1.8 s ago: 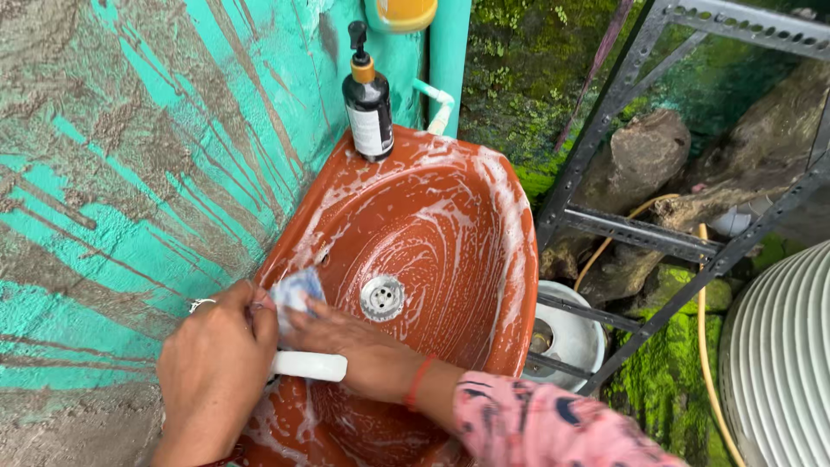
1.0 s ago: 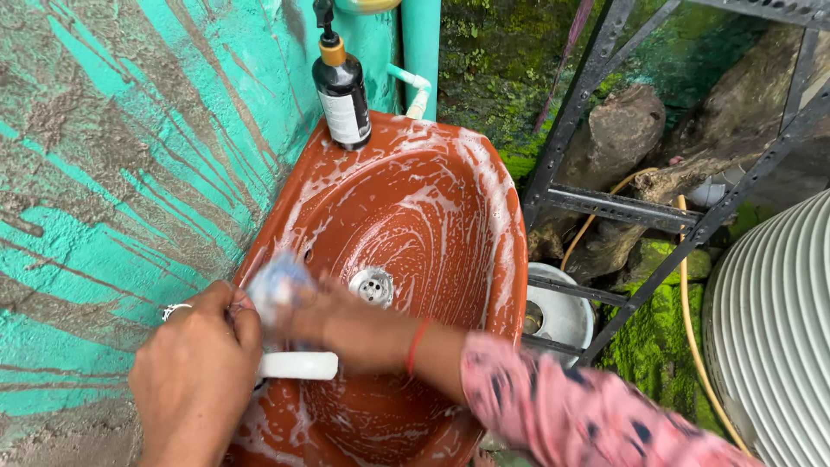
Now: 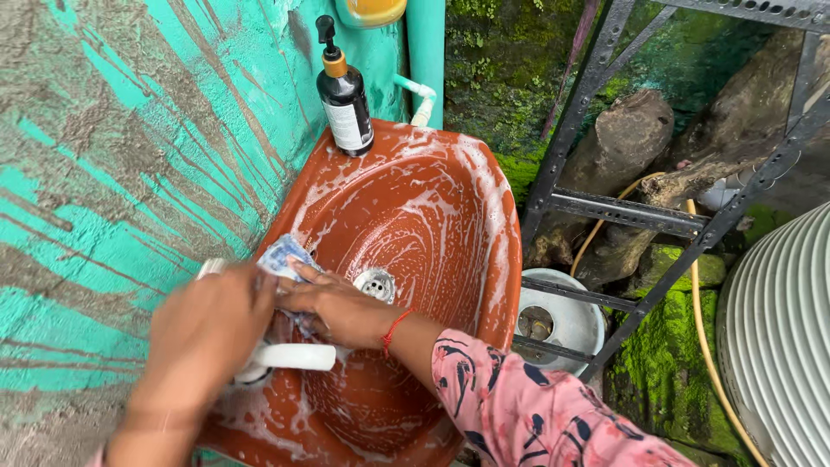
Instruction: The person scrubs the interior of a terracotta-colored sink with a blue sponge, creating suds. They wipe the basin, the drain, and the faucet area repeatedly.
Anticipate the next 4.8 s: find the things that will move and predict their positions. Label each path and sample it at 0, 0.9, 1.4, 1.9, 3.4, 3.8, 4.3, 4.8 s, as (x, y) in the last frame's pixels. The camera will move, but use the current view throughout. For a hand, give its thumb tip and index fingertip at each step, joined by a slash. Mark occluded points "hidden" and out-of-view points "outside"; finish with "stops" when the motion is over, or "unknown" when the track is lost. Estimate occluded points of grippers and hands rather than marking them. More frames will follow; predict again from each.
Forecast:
blue scrub sponge: (288, 261) (318, 263) (310, 259) (329, 204) (343, 199) (345, 197) (347, 195) (334, 192)
left hand: (267, 279)/(257, 288) (296, 215)/(289, 215) (308, 230)/(313, 175) (318, 229)/(312, 197) (338, 227)/(324, 185) (341, 220)/(329, 190) (335, 220)/(332, 188) (302, 237)/(309, 206)
right hand: (319, 327)/(271, 303) (314, 339)/(277, 305) (336, 335)/(276, 281) (335, 258)/(308, 224) (368, 279)/(346, 233) (354, 259)/(332, 207) (368, 259)/(341, 211) (359, 238)/(324, 189)

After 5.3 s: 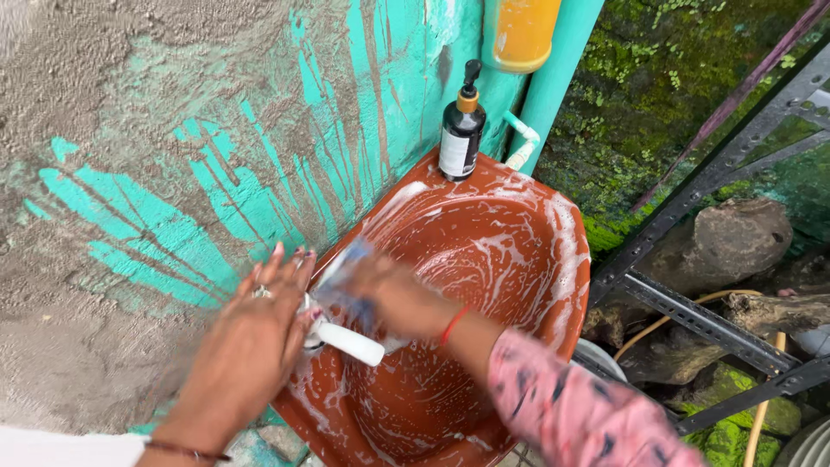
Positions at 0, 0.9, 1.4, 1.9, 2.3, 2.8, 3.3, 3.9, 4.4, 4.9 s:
blue scrub sponge: (345, 275) (379, 422) (382, 409) (380, 400) (381, 341) (368, 349) (454, 382) (429, 392) (382, 426) (462, 292)
left hand: (309, 312)/(306, 247) (304, 331)/(282, 287) (305, 333)/(279, 293) (314, 292)/(296, 287) (318, 295)/(287, 283) (320, 296)/(272, 284) (310, 293)/(289, 288) (307, 295)/(284, 285) (318, 308)/(299, 289) (318, 305)/(300, 286)
right hand: (378, 306)/(329, 290) (370, 420)/(359, 390) (383, 398)/(371, 375) (395, 418)/(385, 384) (364, 334)/(370, 311) (375, 318)/(368, 306) (456, 383)/(453, 365) (457, 394)/(430, 374) (400, 450)/(368, 425) (466, 296)/(465, 276)

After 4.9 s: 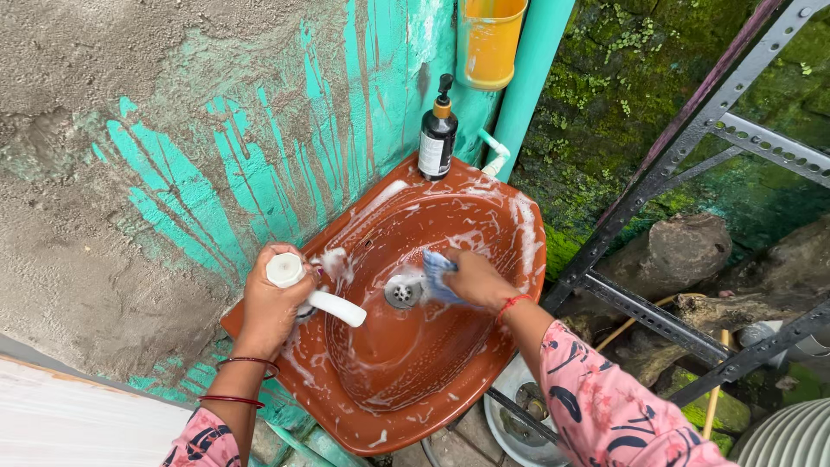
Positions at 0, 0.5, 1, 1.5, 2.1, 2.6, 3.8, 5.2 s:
blue scrub sponge: (441, 276) (429, 296) (298, 355) (282, 362) stops
left hand: (314, 274)/(299, 257) (312, 273)/(296, 258) (317, 283)/(302, 263) (314, 281)/(299, 263) (314, 283)/(302, 262) (309, 275)/(286, 250) (314, 274)/(296, 248) (367, 297)/(383, 299)
right hand: (443, 278)/(443, 262) (421, 298)/(426, 282) (310, 397)/(298, 353) (326, 358)/(320, 370) (390, 380)/(417, 381) (390, 389)/(406, 386) (432, 362)/(444, 363) (367, 282)/(360, 278)

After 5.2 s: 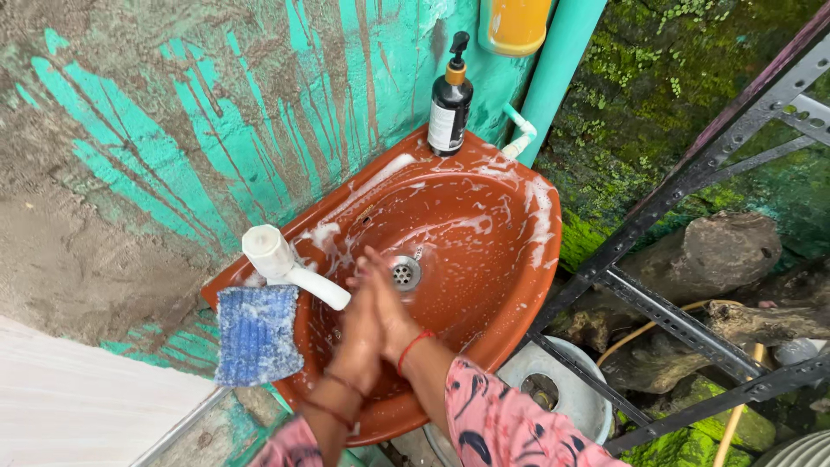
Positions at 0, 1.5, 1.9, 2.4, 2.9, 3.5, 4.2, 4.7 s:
left hand: (367, 280)/(385, 282) (393, 388)/(389, 371) (389, 392)/(383, 371) (386, 391)/(384, 379) (394, 430)/(404, 406) (406, 463)/(406, 452) (392, 373)/(381, 376) (368, 304)/(374, 306)
right hand: (369, 264)/(364, 258) (447, 400)/(439, 372) (400, 423)/(401, 381) (416, 394)/(427, 387) (488, 326)/(488, 313) (485, 327)/(484, 312) (422, 361)/(434, 365) (361, 273)/(343, 267)

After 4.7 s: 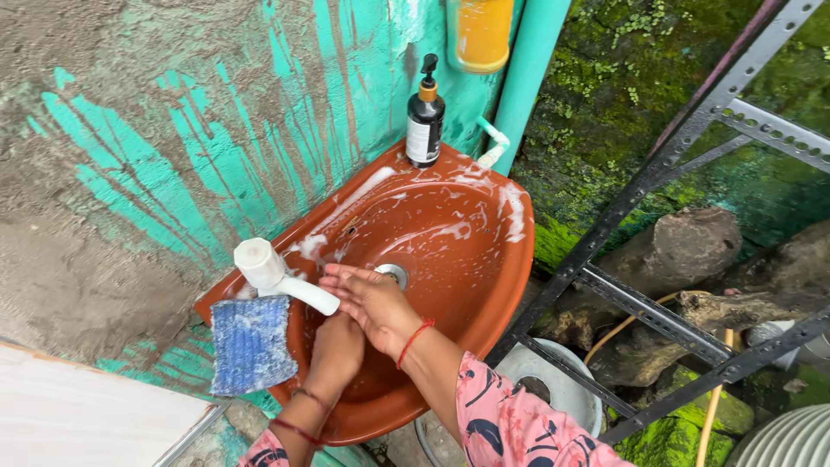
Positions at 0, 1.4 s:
left hand: (355, 311)/(360, 313) (375, 303)/(389, 304)
right hand: (346, 280)/(328, 275) (452, 340)/(462, 335)

